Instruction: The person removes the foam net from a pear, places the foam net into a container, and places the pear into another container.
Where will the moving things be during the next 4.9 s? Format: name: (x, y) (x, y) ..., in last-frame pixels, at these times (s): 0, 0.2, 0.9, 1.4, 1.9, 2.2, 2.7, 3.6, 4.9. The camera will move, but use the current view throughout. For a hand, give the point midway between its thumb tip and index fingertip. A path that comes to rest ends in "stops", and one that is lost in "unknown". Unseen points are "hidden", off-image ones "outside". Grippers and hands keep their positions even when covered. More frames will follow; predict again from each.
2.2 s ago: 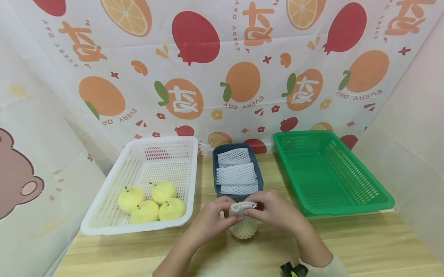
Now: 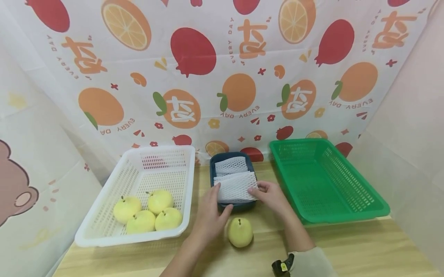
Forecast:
yellow pear: (240, 232) (240, 232) (240, 232) (240, 232) (240, 232) (240, 232) (243, 228) (247, 211) (208, 186)
left hand: (214, 194) (219, 196) (225, 203) (225, 205) (225, 206) (226, 205) (227, 203) (245, 207) (202, 181)
right hand: (237, 189) (234, 188) (234, 183) (227, 202) (226, 196) (228, 203) (229, 220) (235, 200) (196, 188)

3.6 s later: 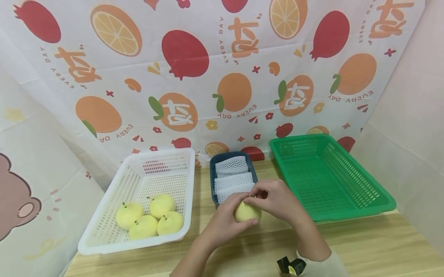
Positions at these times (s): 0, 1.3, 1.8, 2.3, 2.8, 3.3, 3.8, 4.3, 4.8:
yellow pear: (247, 212) (206, 188) (174, 176) (177, 187) (177, 192) stops
left hand: (245, 208) (201, 184) (166, 173) (171, 186) (171, 190) (164, 189) (163, 190) stops
right hand: (235, 202) (195, 191) (187, 208) (173, 234) (171, 238) (172, 239) (173, 239) (172, 243) (172, 244)

